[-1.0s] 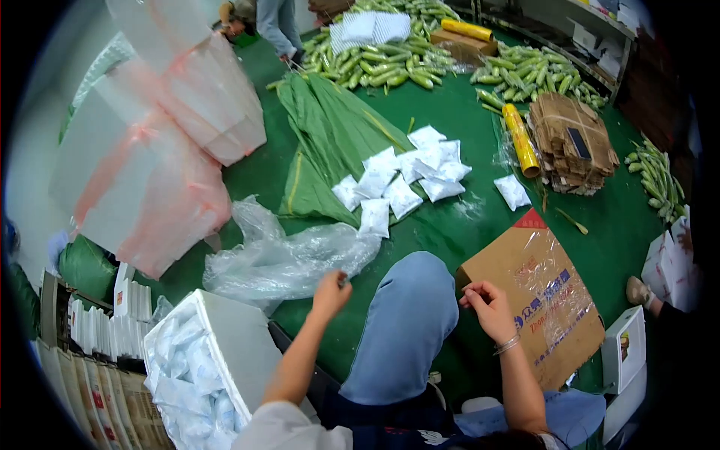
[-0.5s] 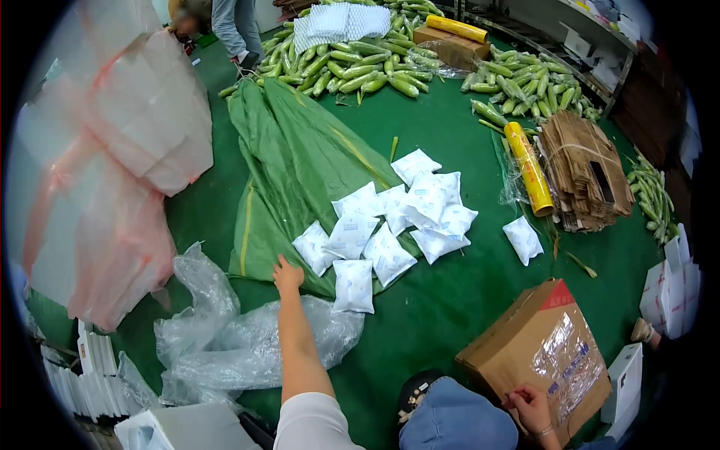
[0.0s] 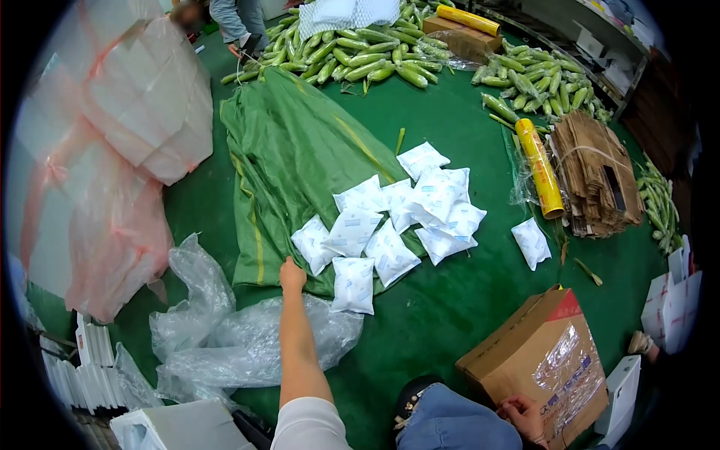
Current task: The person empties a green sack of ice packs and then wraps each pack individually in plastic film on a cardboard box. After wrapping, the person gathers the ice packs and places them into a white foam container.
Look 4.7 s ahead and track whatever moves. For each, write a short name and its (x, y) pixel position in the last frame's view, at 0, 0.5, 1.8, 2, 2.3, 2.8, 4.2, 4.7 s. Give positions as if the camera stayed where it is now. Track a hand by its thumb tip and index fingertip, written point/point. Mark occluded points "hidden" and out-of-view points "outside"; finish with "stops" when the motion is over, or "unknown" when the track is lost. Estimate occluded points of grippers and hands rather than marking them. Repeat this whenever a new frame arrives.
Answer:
white ice pack: (353, 285) (353, 285) (353, 285) (353, 285) (355, 276) (604, 382) (585, 373) (589, 379)
large clear plastic bag: (245, 335) (245, 335) (245, 335) (245, 335) (245, 335) outside outside outside
left hand: (297, 269)/(292, 261) (298, 269)/(292, 262) (303, 290)/(285, 279) (323, 293)/(306, 277) (373, 285)/(333, 267) (583, 433)/(605, 345) (547, 370)/(537, 376) (572, 390)/(599, 374)
right hand: (506, 405)/(503, 404) (507, 407)/(504, 406) (512, 410)/(509, 409) (519, 411)/(516, 411) (504, 404)/(502, 403) (555, 428)/(593, 378) (571, 394)/(603, 367) (584, 392)/(604, 369)

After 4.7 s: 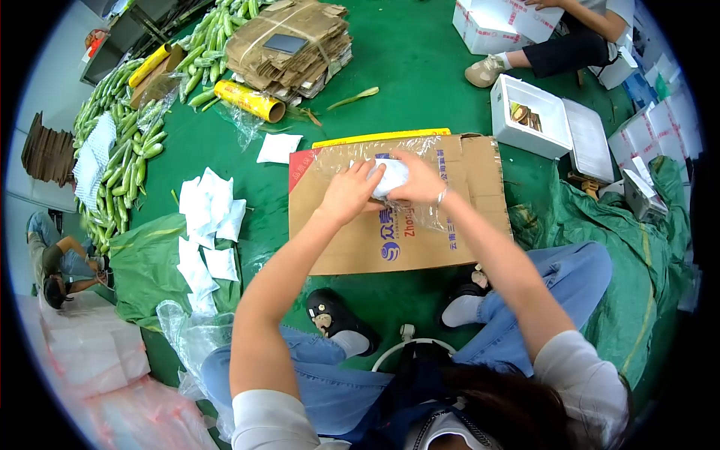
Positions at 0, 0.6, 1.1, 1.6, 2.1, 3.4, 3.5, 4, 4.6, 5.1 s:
white ice pack: (387, 178) (418, 210) (393, 268) (398, 231) (398, 386) (278, 423) outside outside hidden hidden
sheet of clear cling film: (390, 169) (410, 191) (388, 237) (397, 222) (404, 369) (288, 340) (279, 377) outside hidden hidden
left hand: (377, 204)/(382, 167) (415, 222)/(396, 206) (402, 251)/(398, 230) (413, 208)/(400, 205) (427, 373)/(430, 381) (265, 414)/(252, 384) (261, 448)/(243, 421) outside outside (221, 341)/(211, 335)
right hand: (391, 193)/(393, 154) (437, 156)/(433, 153) (425, 290)/(413, 242) (393, 190)/(389, 194) (400, 249)/(389, 227) (221, 433)/(225, 422) outside (199, 412)/(187, 399) (264, 303)/(261, 301) (274, 291)/(274, 288)

